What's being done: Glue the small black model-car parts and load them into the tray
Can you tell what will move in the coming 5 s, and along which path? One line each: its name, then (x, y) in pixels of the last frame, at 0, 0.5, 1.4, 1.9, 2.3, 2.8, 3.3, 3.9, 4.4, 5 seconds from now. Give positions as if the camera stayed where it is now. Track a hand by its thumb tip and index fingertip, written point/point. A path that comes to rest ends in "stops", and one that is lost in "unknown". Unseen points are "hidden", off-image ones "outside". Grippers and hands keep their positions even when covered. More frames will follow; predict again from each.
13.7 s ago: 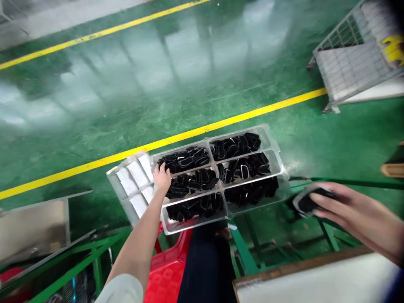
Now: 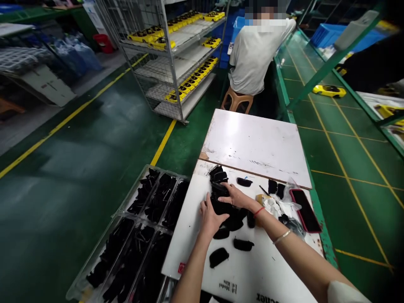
large bunch of black model-car parts: (222, 205) (219, 196) (132, 244) (151, 213) (159, 197) stops
left hand: (225, 215)/(207, 194) (223, 209)/(212, 193) (133, 257)/(127, 245) (149, 221)/(146, 211) (149, 215)/(149, 207) (150, 215)/(150, 207) (149, 223)/(149, 211) (155, 211)/(153, 203) (137, 206)/(138, 206) (153, 218)/(151, 212)
right hand: (219, 199)/(220, 184) (216, 197)/(217, 190) (130, 248)/(137, 236) (147, 214)/(153, 206) (164, 184)/(169, 182) (173, 182)/(176, 180) (169, 206)/(172, 207) (172, 186)/(172, 182) (164, 177)/(165, 177) (187, 183)/(190, 181)

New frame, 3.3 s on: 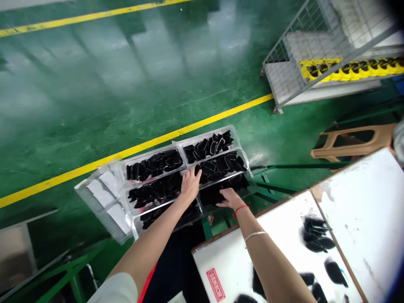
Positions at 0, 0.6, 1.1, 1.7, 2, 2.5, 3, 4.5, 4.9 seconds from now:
handful of black model-car parts: hidden hidden hidden (269, 294) (269, 294) (269, 294) (269, 294) (278, 296) (274, 290)
left hand: (196, 180)/(203, 170) (208, 176)/(212, 168) (200, 157)/(199, 156) (223, 197)/(223, 187) outside/(272, 274) (239, 293)/(253, 295) outside/(257, 301) outside (288, 299)/(289, 287)
right hand: (220, 184)/(220, 186) (242, 174)/(243, 169) (244, 158)/(244, 157) (296, 213)/(291, 208) outside/(317, 294) outside outside outside outside

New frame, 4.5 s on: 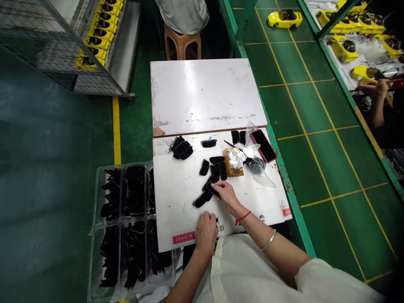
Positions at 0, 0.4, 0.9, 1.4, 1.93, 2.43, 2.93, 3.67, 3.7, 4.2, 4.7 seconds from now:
handful of black model-car parts: (207, 193) (207, 192) (205, 191) (201, 192) (195, 198) (191, 205) (184, 210) (112, 225) (111, 222) (110, 210) (111, 209)
flat black model-car part: (204, 167) (204, 167) (204, 167) (204, 167) (204, 167) (204, 167) (204, 167) (209, 169) (209, 169) (167, 177) (125, 191)
flat black model-car part: (215, 172) (215, 172) (215, 172) (215, 172) (213, 173) (210, 180) hidden hidden hidden hidden hidden
left hand: (211, 226)/(214, 220) (201, 193)/(199, 187) (211, 193)/(204, 186) (204, 192)/(199, 183) (195, 193)/(190, 186) (190, 198)/(191, 192) (181, 206)/(182, 196) (99, 221)/(104, 219) (98, 219)/(102, 218) (112, 216)/(109, 207) (115, 207)/(111, 200)
right hand: (212, 184)/(216, 186) (216, 194)/(216, 190) (215, 196)/(210, 189) (209, 194)/(203, 187) (211, 179)/(214, 170) (209, 184)/(209, 179) (199, 179)/(199, 177) (203, 167)/(209, 159) (204, 167)/(209, 159) (155, 176)/(161, 163) (121, 192)/(127, 183)

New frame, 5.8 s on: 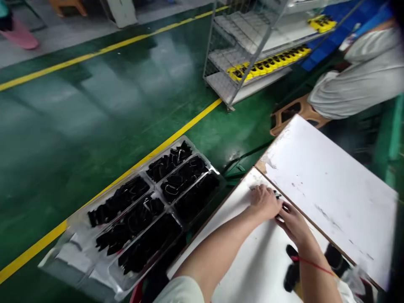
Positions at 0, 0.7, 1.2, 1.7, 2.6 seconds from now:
small stack of black model-car parts: (278, 202) (238, 197) (175, 213) (127, 225) (136, 217)
left hand: (282, 199)/(271, 191) (233, 193)/(232, 188) (169, 212)/(170, 206) unknown
right hand: (272, 204)/(275, 200) (241, 200)/(241, 186) (175, 213)/(178, 207) (139, 219)/(144, 215) (154, 193)/(153, 191)

